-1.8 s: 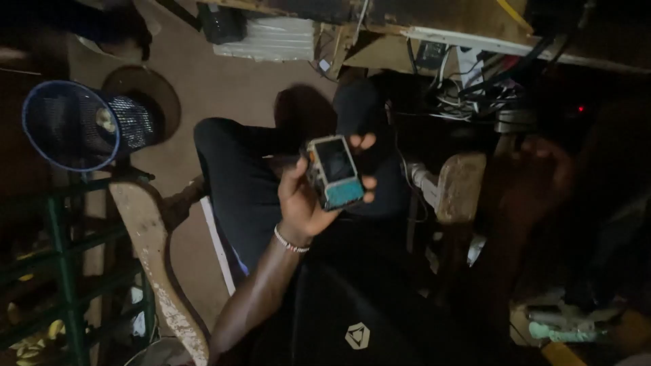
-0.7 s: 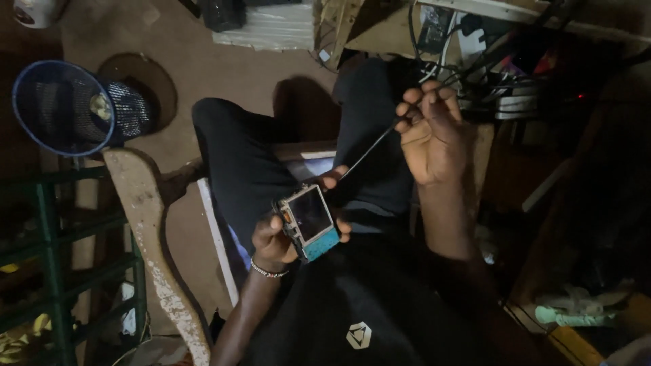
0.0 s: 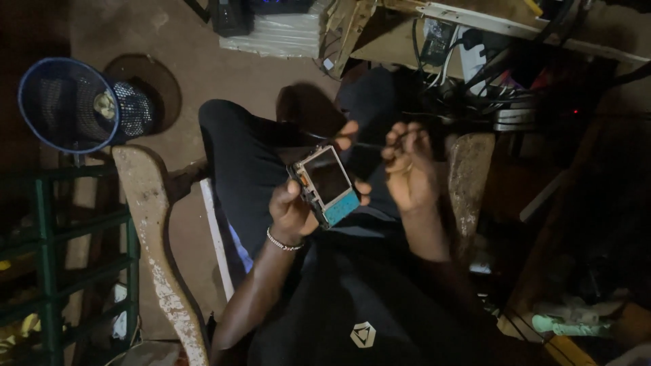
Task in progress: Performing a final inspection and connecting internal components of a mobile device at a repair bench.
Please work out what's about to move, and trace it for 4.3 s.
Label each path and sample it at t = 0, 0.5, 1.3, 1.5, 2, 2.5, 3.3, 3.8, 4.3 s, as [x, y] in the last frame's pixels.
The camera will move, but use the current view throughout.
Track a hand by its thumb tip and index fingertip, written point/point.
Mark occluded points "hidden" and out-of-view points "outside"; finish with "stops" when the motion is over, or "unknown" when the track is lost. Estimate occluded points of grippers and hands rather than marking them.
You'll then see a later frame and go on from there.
opened phone with teal keypad board: [325, 186] [355, 212] [333, 161] [331, 159] [340, 158] [331, 146] [339, 141] [339, 179] [360, 207]
thin black cable with split leads: [351, 143] [364, 154] [399, 152] [393, 156] [404, 153] [401, 159] [394, 159] [381, 168] [366, 183]
left hand: [293, 192]/[350, 145] [334, 228]/[381, 171] [314, 165]/[328, 127] [314, 165]/[323, 128] [320, 167]/[334, 135] [317, 159]/[318, 123] [335, 167]/[322, 123] [304, 153]/[332, 143] [354, 176]/[365, 171]
right hand: [413, 136]/[411, 128] [393, 158]/[378, 149] [374, 175]/[374, 163] [363, 185]/[370, 158] [398, 179]/[396, 154] [403, 174]/[394, 164] [410, 171]/[396, 165] [395, 165]/[385, 182] [375, 169]/[386, 194]

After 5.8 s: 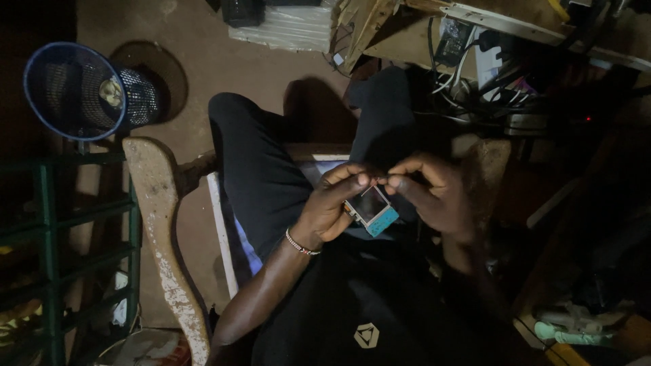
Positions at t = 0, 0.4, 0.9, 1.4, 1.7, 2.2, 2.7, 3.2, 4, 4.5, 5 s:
opened phone with teal keypad board: [371, 210] [361, 201] [344, 160] [350, 169] [350, 173] [338, 169] [324, 167] [338, 172] [355, 166] [360, 167] [360, 167]
thin black cable with split leads: [377, 181] [379, 185] [388, 157] [373, 130] [359, 123] [352, 134] [368, 162] [378, 192] [390, 194] stops
left hand: [369, 176]/[373, 173] [355, 170]/[360, 171] [299, 136]/[332, 128] [319, 153]/[331, 155] [340, 177]/[344, 150] [342, 190]/[337, 148] [334, 197]/[325, 148] [347, 206]/[339, 153] [355, 196]/[357, 148] [357, 198]/[363, 150] [356, 200]/[365, 151]
right hand: [389, 182]/[392, 173] [390, 186]/[394, 177] [407, 164]/[406, 157] [382, 139]/[383, 135] [372, 132]/[371, 132] [365, 141]/[368, 135] [380, 173]/[396, 176] [383, 208]/[402, 209] [390, 206]/[405, 209] stops

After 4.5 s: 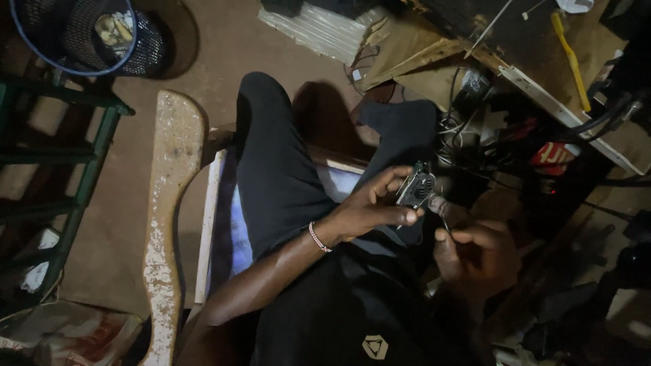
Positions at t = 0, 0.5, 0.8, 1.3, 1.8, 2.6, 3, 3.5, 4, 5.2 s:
opened phone with teal keypad board: [416, 188] [418, 188] [415, 189] [414, 186] [413, 185] [389, 166] [393, 189] [395, 194] [394, 192] [390, 185]
thin black cable with split leads: [445, 218] [448, 217] [443, 216] [455, 214] [452, 204] [425, 194] [446, 190] [436, 190] [432, 190] [436, 214]
left hand: [411, 216]/[418, 172] [412, 218]/[421, 174] [410, 216]/[422, 176] [412, 212]/[421, 176] [411, 214]/[413, 169] [387, 185]/[389, 154] [392, 204]/[398, 167] [390, 208]/[395, 167] [389, 206]/[392, 163] [386, 198]/[387, 162]
right hand: [444, 228]/[458, 234] [447, 230]/[459, 236] [445, 228]/[454, 236] [457, 225]/[463, 233] [450, 218]/[463, 221] [442, 201]/[453, 197] [457, 204]/[464, 199] [441, 198]/[453, 194] [439, 200]/[450, 197] [462, 228]/[464, 221]

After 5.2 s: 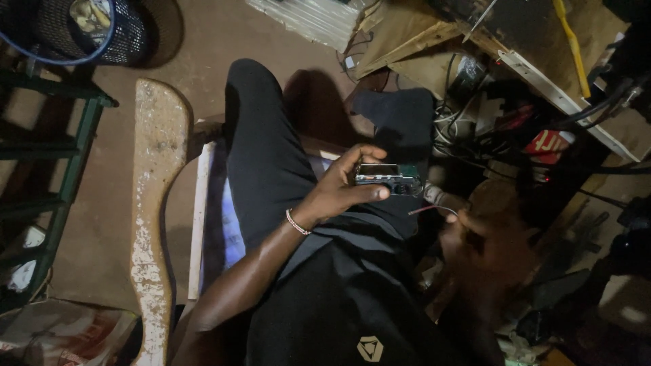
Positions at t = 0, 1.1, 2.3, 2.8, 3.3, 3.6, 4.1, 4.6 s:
opened phone with teal keypad board: [389, 179] [389, 172] [408, 204] [412, 204] [415, 204] [426, 206] stops
thin black cable with split leads: [435, 207] [428, 187] [434, 185] [456, 185] [459, 185] [469, 178] [480, 155] [488, 141]
left hand: [385, 192]/[385, 154] [389, 187]/[380, 152] [397, 222]/[415, 189] [399, 220]/[418, 186] [400, 224]/[422, 184] [430, 195]/[438, 166] [494, 148]/[499, 141] [476, 143]/[479, 138]
right hand: [462, 222]/[465, 215] [439, 195]/[447, 196] [442, 183]/[441, 185] [465, 182]/[466, 182] [473, 186]/[470, 188] [482, 181]/[481, 182] [473, 159]/[473, 158] [501, 142]/[510, 128]

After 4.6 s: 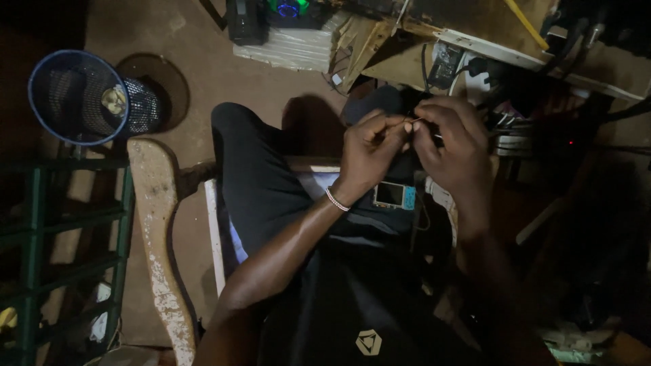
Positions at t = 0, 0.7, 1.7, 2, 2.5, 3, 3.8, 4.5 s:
thin black cable with split leads: [411, 120] [398, 129] [396, 129] [391, 131] [383, 140] [382, 146] stops
left hand: [405, 125]/[409, 119] [394, 130]/[402, 129] [381, 136]/[386, 132] [381, 137]/[387, 135] [380, 143]/[386, 138] [379, 145]/[387, 142] [377, 146]/[385, 143] [376, 151]/[384, 149]
right hand: [417, 118]/[418, 103] [402, 125]/[400, 124] [429, 98]/[423, 91] [394, 120]/[390, 107] [378, 139]/[375, 129] [380, 141]/[392, 146] [384, 140]/[385, 140] [384, 139]/[386, 143]

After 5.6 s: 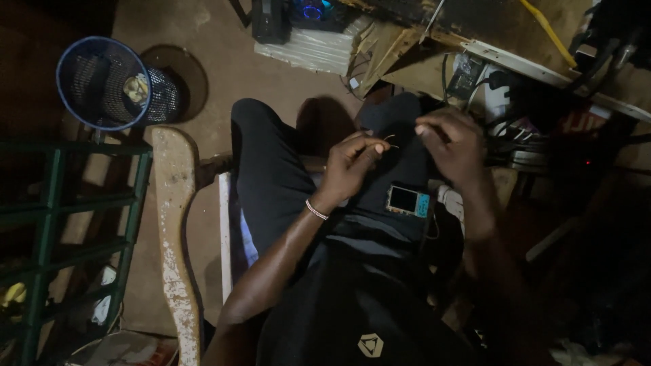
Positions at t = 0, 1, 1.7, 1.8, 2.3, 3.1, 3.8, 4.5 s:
opened phone with teal keypad board: [408, 201] [407, 193] outside outside outside hidden hidden hidden
thin black cable with split leads: [389, 141] [372, 136] [345, 141] [342, 139] [331, 124] [360, 151] [363, 149] [370, 147]
left hand: [383, 146]/[390, 146] [366, 139]/[372, 137] [336, 145]/[346, 144] [334, 143]/[345, 139] [326, 121]/[328, 119] [354, 152]/[352, 149] [359, 155]/[358, 150] [360, 162]/[365, 150]
right hand: [418, 128]/[418, 119] [402, 212]/[405, 175] outside outside [338, 114]/[341, 112] [360, 163]/[362, 156] [369, 155]/[367, 149] [373, 152]/[374, 151]

